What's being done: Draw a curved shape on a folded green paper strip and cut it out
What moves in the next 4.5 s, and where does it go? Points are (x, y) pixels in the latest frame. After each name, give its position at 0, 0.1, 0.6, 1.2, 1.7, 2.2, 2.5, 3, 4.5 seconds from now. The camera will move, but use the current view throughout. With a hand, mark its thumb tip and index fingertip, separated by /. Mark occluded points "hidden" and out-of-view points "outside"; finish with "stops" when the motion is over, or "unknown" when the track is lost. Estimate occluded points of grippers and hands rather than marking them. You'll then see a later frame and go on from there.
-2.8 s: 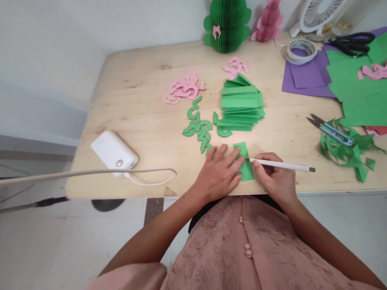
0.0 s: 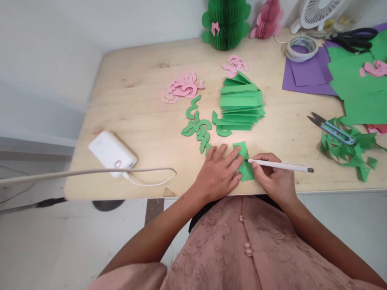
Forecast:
white pen: (280, 165) (280, 165) (283, 165) (281, 165) (280, 165) (281, 165) (281, 165) (284, 165) (273, 181)
right hand: (255, 163)/(253, 164) (255, 162)/(254, 163) (256, 161)/(255, 163) (255, 162)/(254, 163) (254, 163)/(253, 164) (255, 162)/(254, 164) (255, 162)/(254, 163) (257, 160)/(256, 161) (253, 171)/(250, 168)

